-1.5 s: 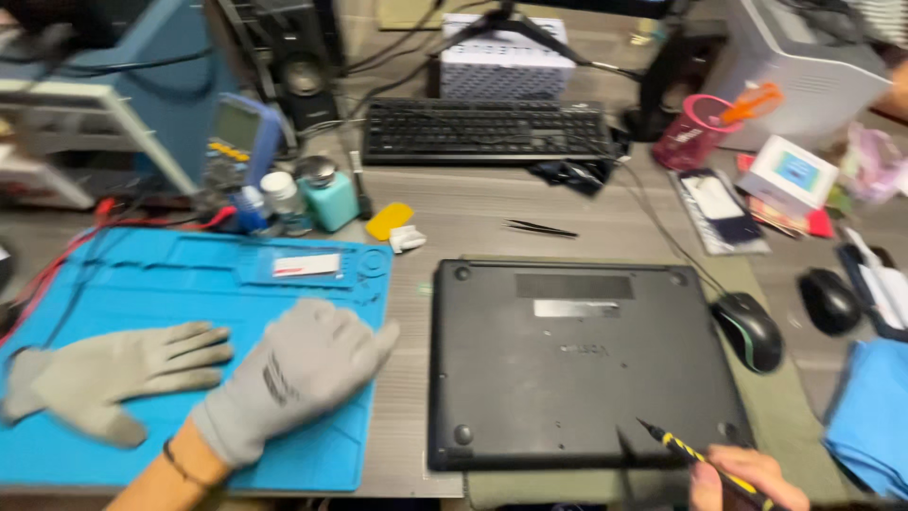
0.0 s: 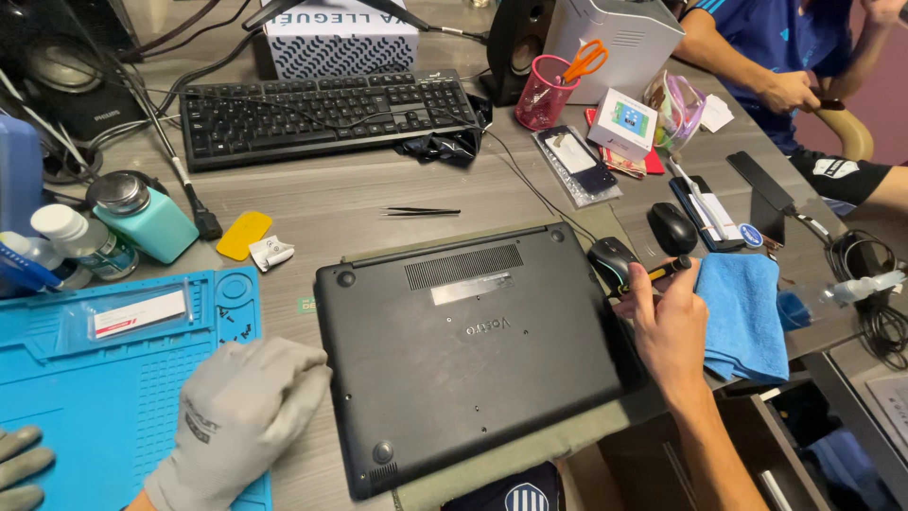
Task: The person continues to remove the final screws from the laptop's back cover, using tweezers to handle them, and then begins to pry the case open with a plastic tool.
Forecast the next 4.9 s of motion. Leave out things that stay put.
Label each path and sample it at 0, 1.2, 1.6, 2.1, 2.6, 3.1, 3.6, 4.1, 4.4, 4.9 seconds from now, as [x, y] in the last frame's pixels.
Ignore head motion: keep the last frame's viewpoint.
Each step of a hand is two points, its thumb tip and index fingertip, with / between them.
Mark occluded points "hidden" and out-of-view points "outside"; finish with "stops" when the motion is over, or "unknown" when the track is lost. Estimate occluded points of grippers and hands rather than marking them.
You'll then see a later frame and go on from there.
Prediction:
black and yellow screwdriver: [655, 275] [653, 278] [637, 288] [642, 287] [639, 288] [668, 283] [658, 302] stops
black tweezers: [424, 212] [424, 212] [424, 212] [424, 212] [424, 212] [424, 212] [424, 212] [415, 213] [460, 176] [684, 309]
left hand: [319, 367]/[319, 365] [256, 340]/[277, 366] [268, 341]/[289, 362] [278, 342]/[297, 364] [284, 347]/[301, 371] [287, 347]/[302, 370] [298, 349]/[308, 369] [315, 351]/[298, 376] [316, 359]/[299, 382] [315, 363]/[311, 381]
right hand: [633, 267]/[655, 275] [637, 275]/[651, 260] [636, 295]/[645, 272] [638, 298]/[645, 266] [643, 304]/[638, 270] [651, 279]/[669, 272] [658, 292]/[668, 290] [439, 219]/[436, 203] [480, 195]/[484, 192] [676, 305]/[681, 306]

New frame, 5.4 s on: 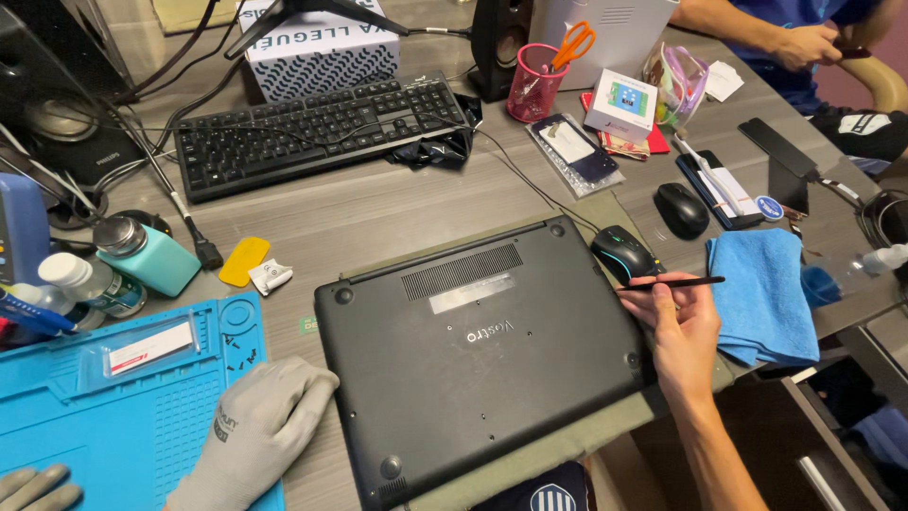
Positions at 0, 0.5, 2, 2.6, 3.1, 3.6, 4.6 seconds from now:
black tweezers: [672, 284] [667, 281] [266, 305] [347, 312] [312, 375] [284, 414] [301, 403]
left hand: [322, 383]/[328, 390] [323, 383]/[330, 391] [96, 302]/[120, 355] [126, 309]/[136, 348] [124, 312]/[145, 347] [190, 328]/[193, 361] [337, 483]/[359, 458]
right hand: [662, 282]/[659, 283] [656, 283]/[651, 280] [271, 304]/[268, 297] [350, 314]/[349, 308] [320, 373]/[320, 353] [300, 417]/[294, 384] [645, 352]/[653, 321]

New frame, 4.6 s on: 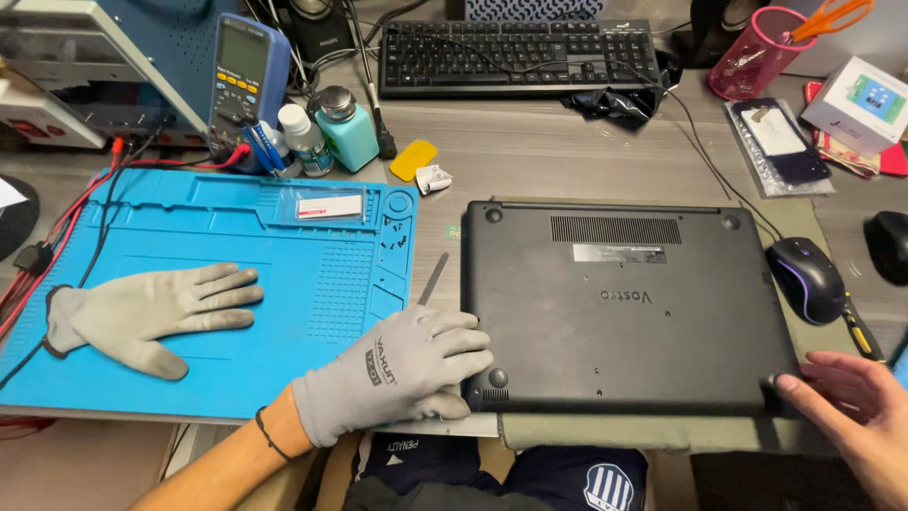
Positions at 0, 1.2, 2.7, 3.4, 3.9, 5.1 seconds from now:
black Vostro laptop: [624, 309] [635, 317] [613, 316] [623, 314] [626, 312] [653, 317]
left hand: [452, 372]/[477, 359] [482, 416]/[491, 386] [458, 397]/[478, 389] [462, 403]/[493, 406] [616, 394]/[629, 381] [698, 438]/[710, 405]
right hand: [785, 386]/[808, 358] [804, 354]/[784, 351] [800, 397]/[804, 416] [796, 372]/[811, 411] [794, 372]/[798, 410] [823, 415]/[794, 421]

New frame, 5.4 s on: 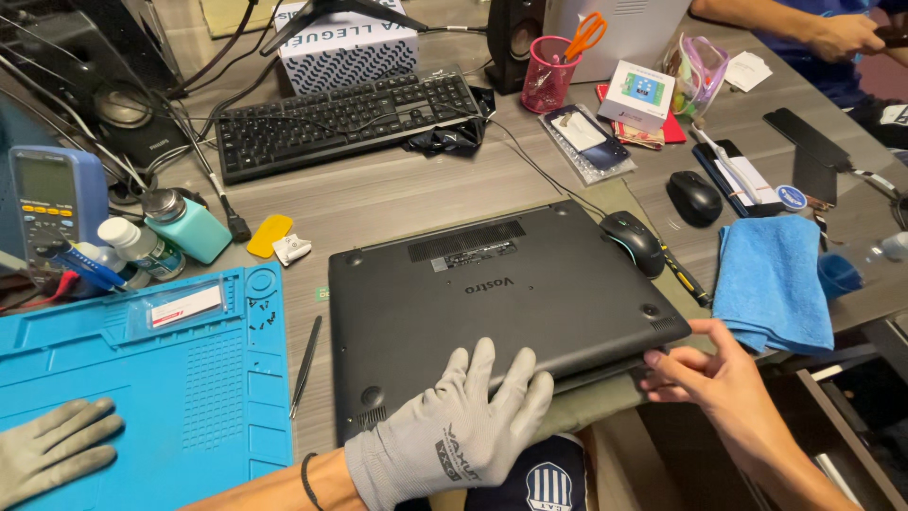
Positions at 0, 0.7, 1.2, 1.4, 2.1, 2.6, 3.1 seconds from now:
black Vostro laptop: [497, 312] [496, 315] [491, 316] [492, 318] [545, 316] [543, 359] [527, 371]
left hand: [546, 409]/[539, 374] [525, 404]/[534, 377] [516, 396]/[518, 385] [504, 385]/[509, 376] [410, 418]/[388, 349] [439, 409]/[441, 410] outside/[510, 507]
right hand: [655, 359]/[679, 334] [655, 329]/[597, 303] [639, 329]/[593, 311] [628, 330]/[589, 311] [696, 308]/[665, 292] [596, 197]/[579, 207] [421, 242]/[426, 248]

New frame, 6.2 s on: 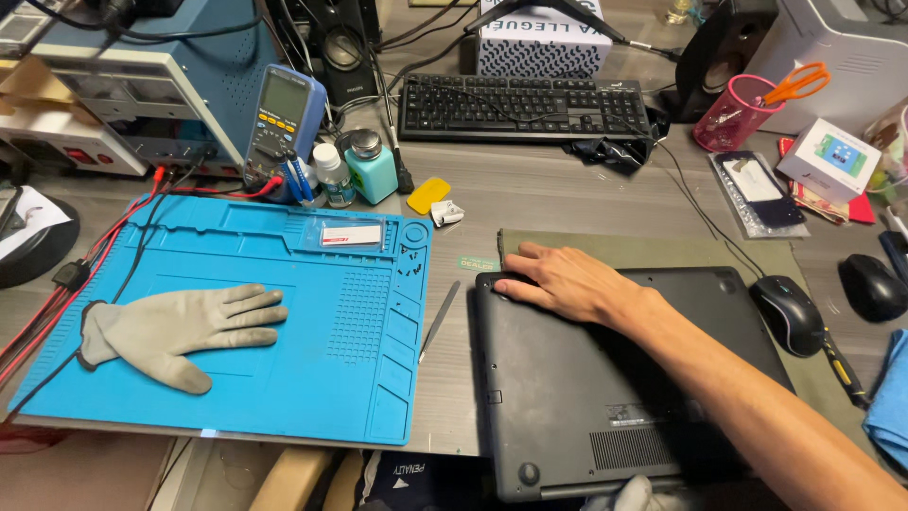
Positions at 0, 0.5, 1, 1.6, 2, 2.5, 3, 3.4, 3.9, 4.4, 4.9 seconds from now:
black Vostro laptop: [631, 380] [631, 384] [632, 382] [635, 375] [632, 369] [630, 369] [624, 365] [624, 367] [623, 366] [639, 368] [628, 340]
right hand: [501, 284]/[506, 279] [498, 293]/[518, 287] [494, 296]/[513, 286] [624, 493]/[624, 470] [631, 494]/[635, 478] [628, 495]/[643, 492] [633, 482]/[606, 461] [630, 502]/[612, 474] [627, 495]/[615, 477] [644, 500]/[669, 452] [590, 432]/[591, 387]

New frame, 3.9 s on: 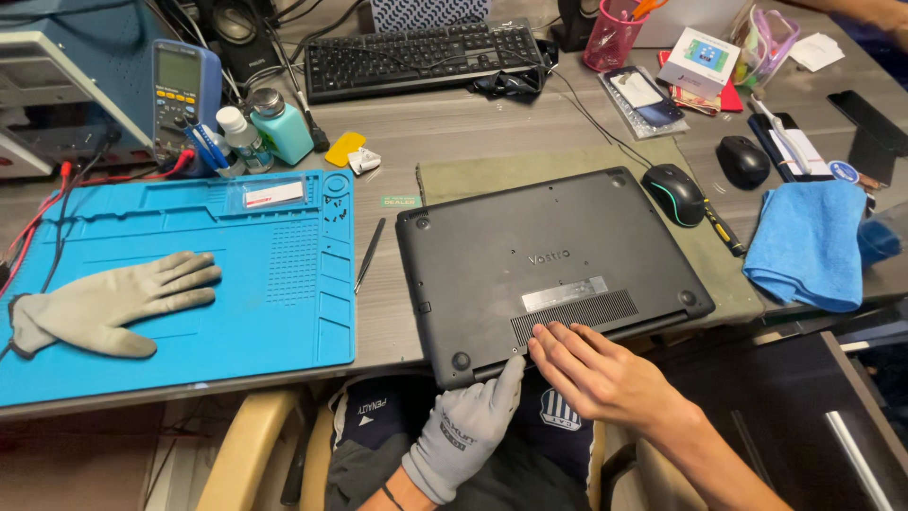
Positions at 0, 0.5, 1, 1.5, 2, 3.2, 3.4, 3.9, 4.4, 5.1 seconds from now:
black Vostro laptop: [550, 273] [563, 270] [557, 253] [489, 266] stops
dark drawer with silver handle: [844, 426] [843, 423] [841, 421] [840, 418] [856, 440] [843, 461] stops
black glove with red cuff: hidden hidden hidden hidden outside outside [886, 413] [834, 450] stops
left hand: [519, 375]/[517, 354] [448, 371]/[461, 368] [456, 364]/[464, 340] [623, 441]/[628, 405] [711, 438]/[741, 411] [715, 427]/[711, 417] [719, 426]/[729, 415] [721, 426]/[733, 414] [716, 426]/[736, 414] [714, 431]/[737, 413]
right hand: [546, 354]/[535, 343] [572, 368]/[581, 318] [534, 338]/[529, 299] [775, 364]/[790, 356] [822, 453]/[816, 478] [867, 414]/[854, 412] [857, 410]/[856, 430] [798, 404]/[807, 400] [893, 475]/[862, 431] [834, 427]/[824, 399]

